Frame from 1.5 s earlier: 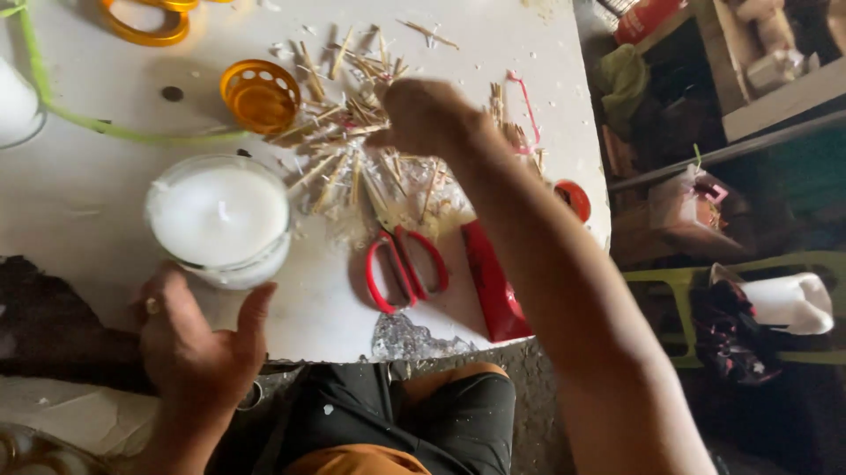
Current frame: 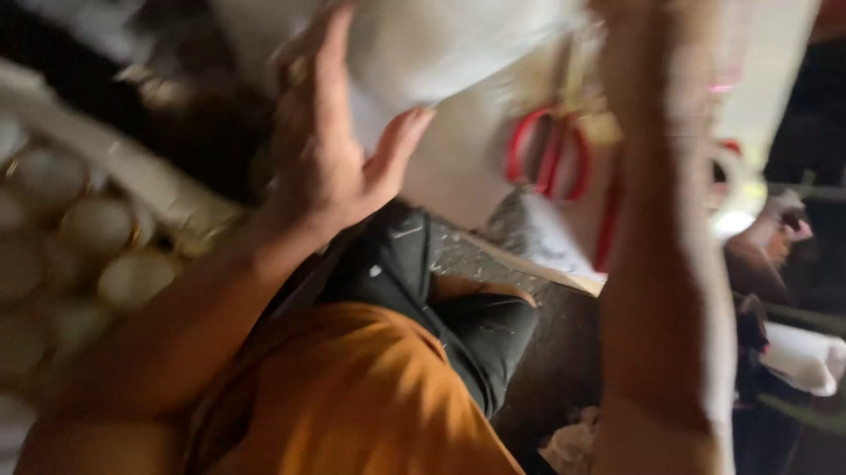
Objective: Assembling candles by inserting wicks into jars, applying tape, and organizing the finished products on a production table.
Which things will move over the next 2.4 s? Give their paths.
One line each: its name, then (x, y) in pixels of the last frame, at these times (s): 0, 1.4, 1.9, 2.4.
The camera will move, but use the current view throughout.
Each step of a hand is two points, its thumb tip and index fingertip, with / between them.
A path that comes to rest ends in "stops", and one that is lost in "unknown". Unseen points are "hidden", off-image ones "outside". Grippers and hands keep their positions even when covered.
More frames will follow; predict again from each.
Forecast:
white candle in plain glass jar: (443, 40) hidden (437, 20) (437, 20)
left hand: (421, 103)/(343, 5) (370, 296)/(369, 300) (466, 317)/(471, 312) (502, 204)/(478, 156)
right hand: (607, 27)/(585, 11) (407, 252)/(411, 235) (411, 260)/(409, 255) (414, 263)/(411, 245)

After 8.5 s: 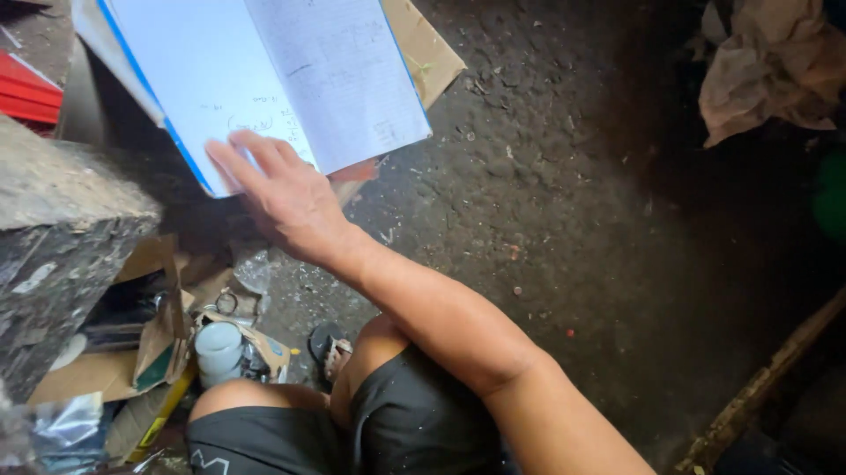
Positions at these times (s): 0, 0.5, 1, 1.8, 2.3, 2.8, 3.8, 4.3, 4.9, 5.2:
blue record book: (271, 86) (334, 79) (302, 257) stops
right hand: (251, 186)/(217, 146) (394, 149)/(408, 142) (392, 214)/(404, 193) unknown

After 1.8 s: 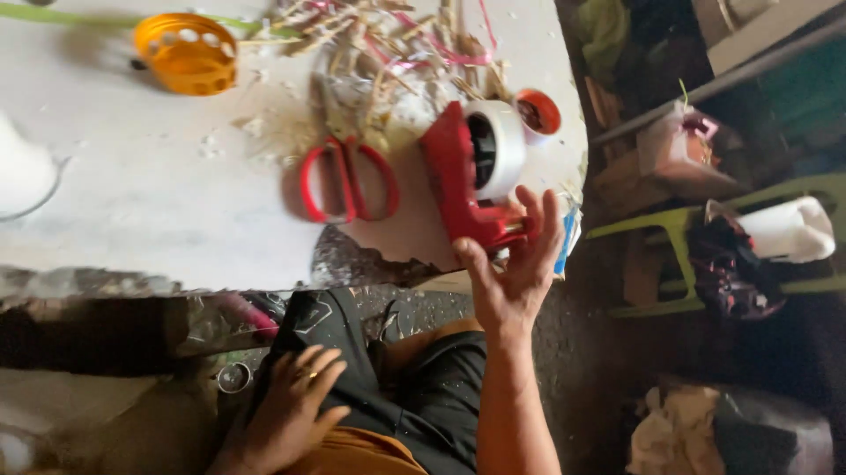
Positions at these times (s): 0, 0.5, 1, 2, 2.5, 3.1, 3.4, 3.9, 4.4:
red tape dispenser: (476, 178) (509, 155) (505, 164) stops
left hand: (346, 408)/(343, 364) (330, 387)/(322, 352) (338, 384)/(328, 348) (331, 373)/(316, 336) (345, 385)/(337, 341) (343, 382)/(340, 339) (342, 377)/(338, 335) (344, 380)/(340, 339) (348, 378)/(340, 343)
right hand: (465, 244)/(548, 195) (504, 199)/(551, 182) (415, 297)/(415, 293) (357, 303)/(345, 296) (361, 267)/(363, 272) stops

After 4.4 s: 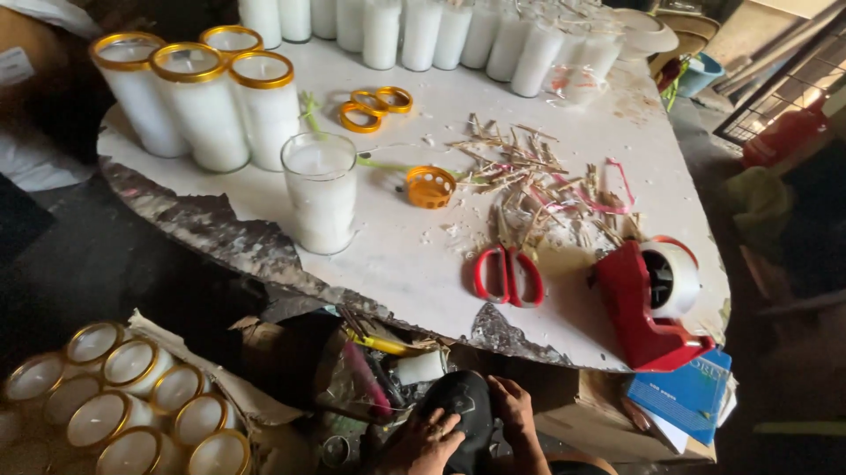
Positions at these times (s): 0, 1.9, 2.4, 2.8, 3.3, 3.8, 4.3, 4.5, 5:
left hand: outside/(458, 439) (447, 462)/(438, 426) (446, 460)/(437, 424) (447, 457)/(439, 424) (448, 455)/(443, 417) (455, 447)/(445, 411) (456, 457)/(446, 429) (435, 469)/(427, 441) (208, 447)/(200, 423)

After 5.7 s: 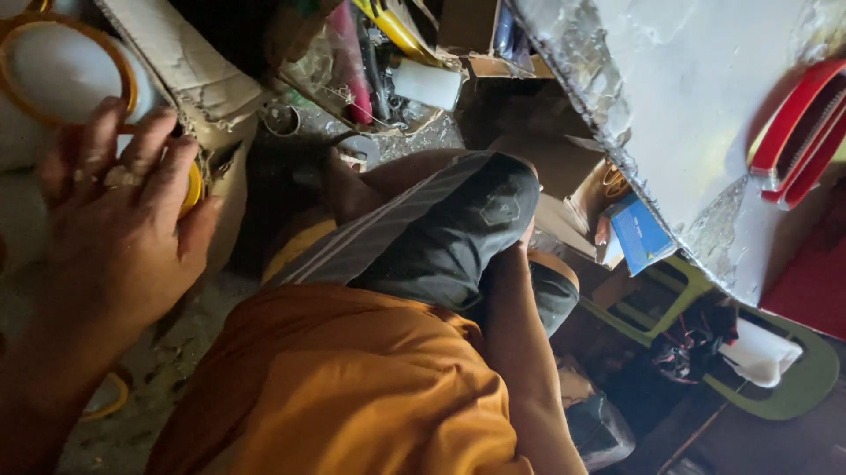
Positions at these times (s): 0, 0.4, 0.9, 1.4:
left hand: (207, 195)/(188, 142) (205, 179)/(185, 141) (223, 181)/(209, 141) (238, 166)/(246, 141)
right hand: (547, 227)/(529, 226) (558, 190)/(536, 185) (526, 181)/(520, 173) (501, 232)/(517, 195)

